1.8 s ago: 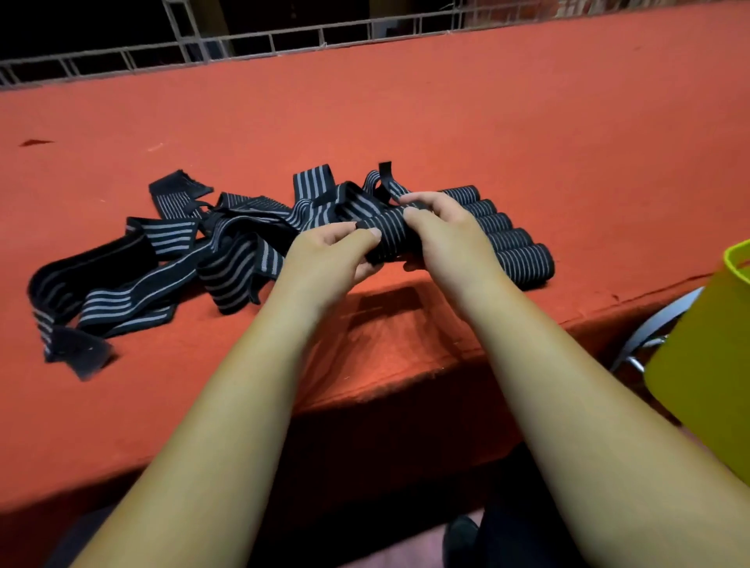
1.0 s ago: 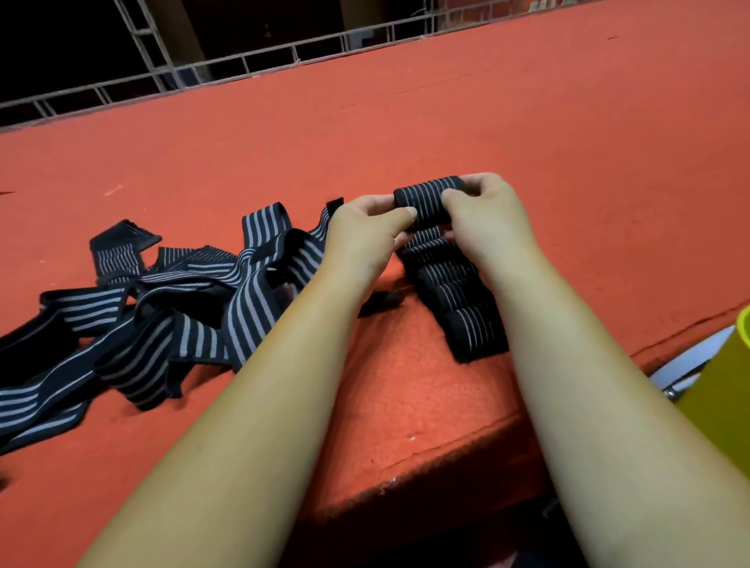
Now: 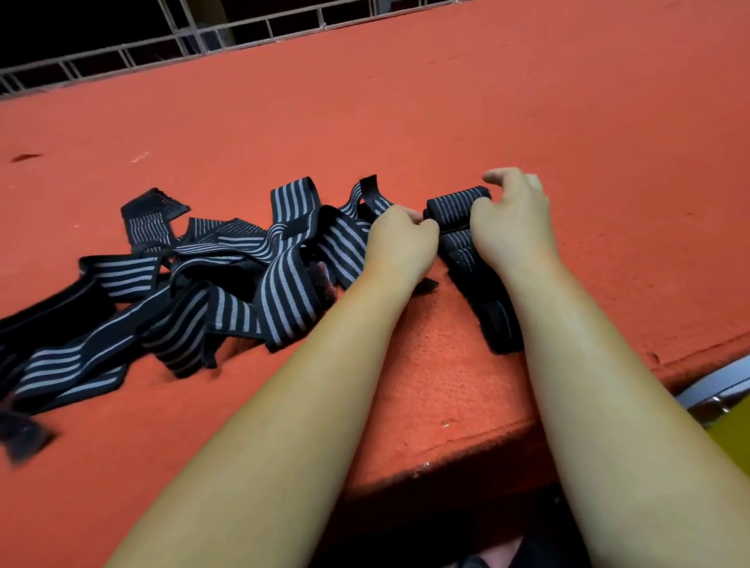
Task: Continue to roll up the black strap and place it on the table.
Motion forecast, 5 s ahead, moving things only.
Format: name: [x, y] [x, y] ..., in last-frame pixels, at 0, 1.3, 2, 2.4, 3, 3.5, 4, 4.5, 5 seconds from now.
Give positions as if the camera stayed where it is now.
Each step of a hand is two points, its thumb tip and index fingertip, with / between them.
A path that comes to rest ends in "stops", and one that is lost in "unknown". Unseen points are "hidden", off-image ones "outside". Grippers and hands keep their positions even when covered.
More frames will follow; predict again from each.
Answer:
black pinstriped strap: hidden hidden hidden [242, 282] [180, 284] [153, 236] [198, 223] [234, 226] [253, 236]
black strap with wide gray stripes: [111, 334] [90, 342] [122, 293] [127, 285] [52, 269] [13, 276] [12, 267] [34, 248] [30, 295]
left hand: [425, 227]/[431, 239] [180, 309]/[167, 276] [215, 301]/[206, 259] [215, 280]/[227, 280] [146, 233]/[169, 266] [118, 228]/[149, 221] [166, 291]/[179, 224] [196, 268]/[189, 240] [191, 281]/[210, 255]
right hand: [492, 207]/[486, 181] [233, 301]/[243, 283] [256, 286]/[257, 265] [269, 276]/[263, 243] [228, 280]/[226, 243] [215, 266]/[236, 241] [224, 238]/[198, 239] [248, 219]/[227, 219] [259, 221]/[275, 224]

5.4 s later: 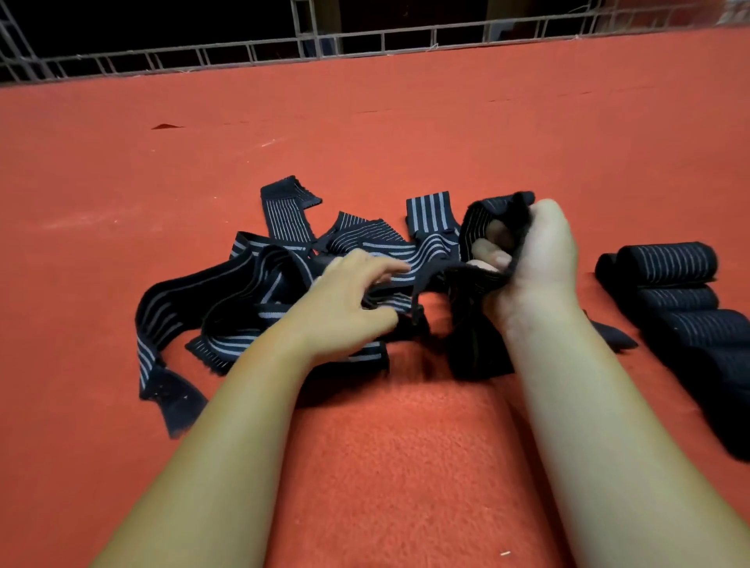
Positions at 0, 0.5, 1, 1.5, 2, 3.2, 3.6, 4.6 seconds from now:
black pinstriped strap: [498, 223] [479, 264] [532, 248] [490, 270] [493, 272] [415, 344] [413, 376] [433, 358]
black pinstriped strap: [361, 232] [361, 232] [361, 232] [368, 229] [355, 212] [301, 297] [340, 349] [347, 369]
left hand: [394, 312]/[416, 270] [435, 293]/[432, 276] [411, 373]/[451, 355] [342, 236]/[343, 222] [334, 199]/[333, 192] [289, 200]/[304, 228] [336, 295]/[364, 272] [338, 282]/[378, 270]
right hand: [510, 221]/[519, 224] [504, 225]/[510, 228] [547, 210]/[562, 218] [506, 180]/[501, 210] [482, 194]/[485, 202] [362, 257]/[354, 278] [367, 285]/[366, 287] [404, 253]/[414, 265]

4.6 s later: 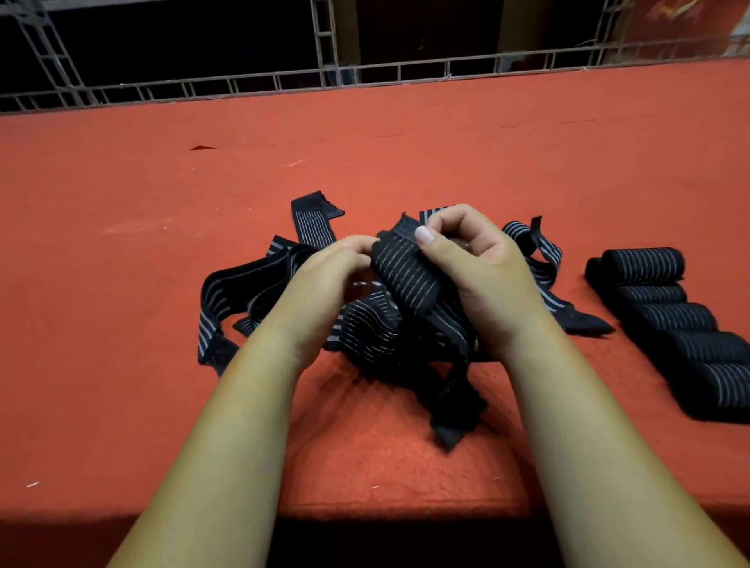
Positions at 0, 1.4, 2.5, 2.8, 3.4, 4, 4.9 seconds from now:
black pinstriped strap: [439, 316] [443, 314] [447, 296] [444, 275] [404, 287] [411, 273] [450, 245]
black pinstriped strap: [375, 322] [377, 323] [384, 359] [400, 371] [354, 298] [355, 296] [354, 302]
left hand: [369, 262]/[399, 254] [371, 281]/[394, 270] [391, 335]/[425, 329] [416, 338]/[426, 343] [341, 249]/[356, 259] [342, 250]/[351, 249] [338, 252]/[349, 255]
right hand: [419, 239]/[426, 246] [431, 279]/[445, 271] [460, 269]/[478, 241] [462, 271]/[485, 241] [408, 288]/[390, 292] [421, 297]/[419, 251] [485, 239]/[481, 231]

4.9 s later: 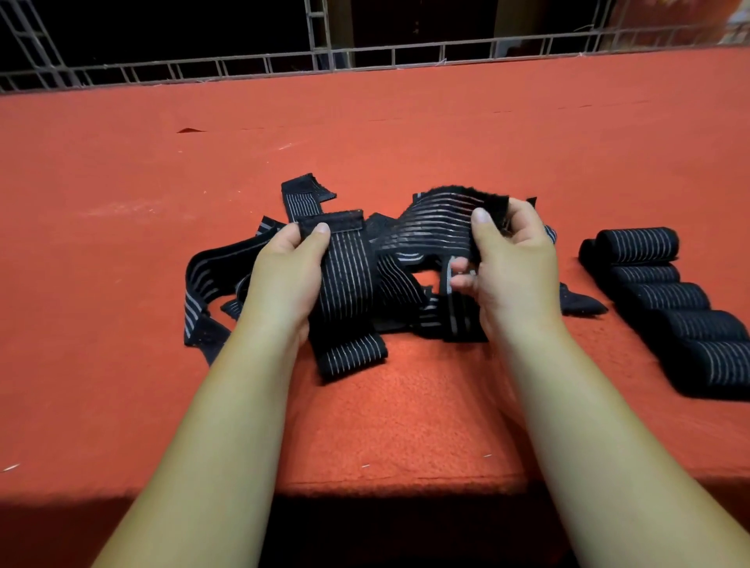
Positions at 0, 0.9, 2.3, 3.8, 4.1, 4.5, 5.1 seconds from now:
black pinstriped strap: [443, 223] [437, 359] [409, 329] [396, 286] [375, 319] [380, 318] [380, 328]
black pinstriped strap: [345, 281] [355, 272] [350, 357] hidden hidden hidden hidden
left hand: [327, 230]/[339, 234] [343, 211]/[357, 216] [385, 194]/[412, 205] [310, 11]/[349, 84] [335, 124]/[354, 135] [355, 234]/[365, 222] [364, 255]/[368, 246]
right hand: [479, 216]/[475, 207] [414, 213]/[393, 236] [413, 185]/[425, 246] [411, 21]/[372, 64] [396, 121]/[397, 131] [394, 227]/[395, 223] [400, 247]/[390, 244]

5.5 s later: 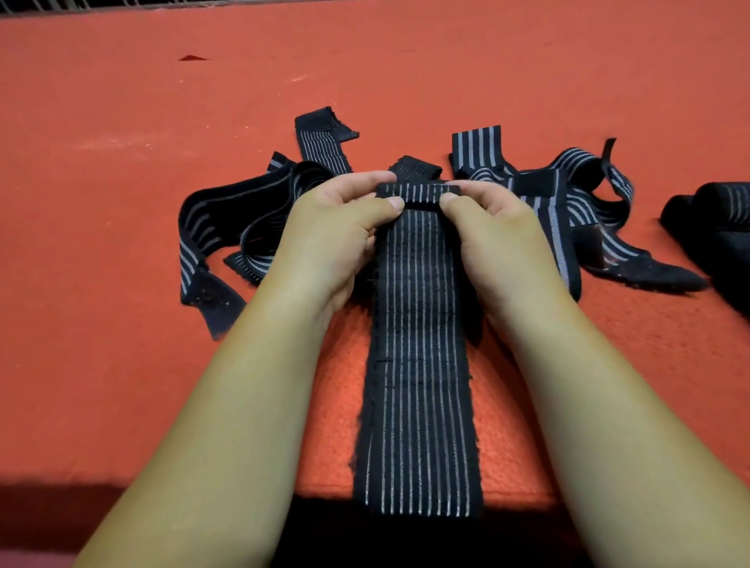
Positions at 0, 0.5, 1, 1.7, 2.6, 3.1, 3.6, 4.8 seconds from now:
black pinstriped strap: [417, 293] [420, 289] [419, 284] [407, 271] [384, 237] [399, 228] [419, 225] [422, 234]
left hand: [397, 209]/[398, 181] [395, 217]/[408, 188] [399, 192]/[419, 200] [352, 171]/[375, 167] [321, 155]/[336, 150] [372, 162]/[383, 139] [407, 183]/[418, 153] [389, 207]/[405, 170]
right hand: [446, 194]/[439, 187] [450, 177]/[437, 194] [436, 185]/[433, 170] [398, 224]/[381, 232] [374, 269]/[374, 276] [424, 183]/[419, 189] [462, 171]/[446, 169] [441, 197]/[446, 174]

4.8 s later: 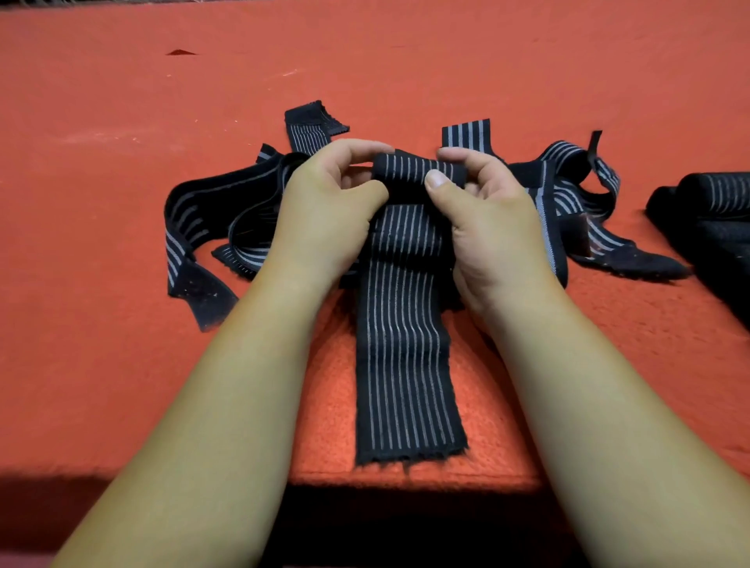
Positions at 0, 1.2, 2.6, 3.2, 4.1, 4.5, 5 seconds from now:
black pinstriped strap: [410, 223] [409, 209] [412, 203] [418, 205] [416, 193] [429, 183] [421, 182]
left hand: [377, 196]/[393, 158] [391, 168]/[373, 136] [389, 183]/[396, 147] [402, 153]/[414, 157] [400, 199]/[401, 138] [396, 204]/[394, 164] [396, 141]/[401, 136]
right hand: [428, 186]/[434, 163] [446, 182]/[422, 161] [440, 182]/[448, 158] [444, 176]/[440, 155] [441, 166]/[427, 172] [443, 182]/[458, 147] [431, 199]/[438, 149]

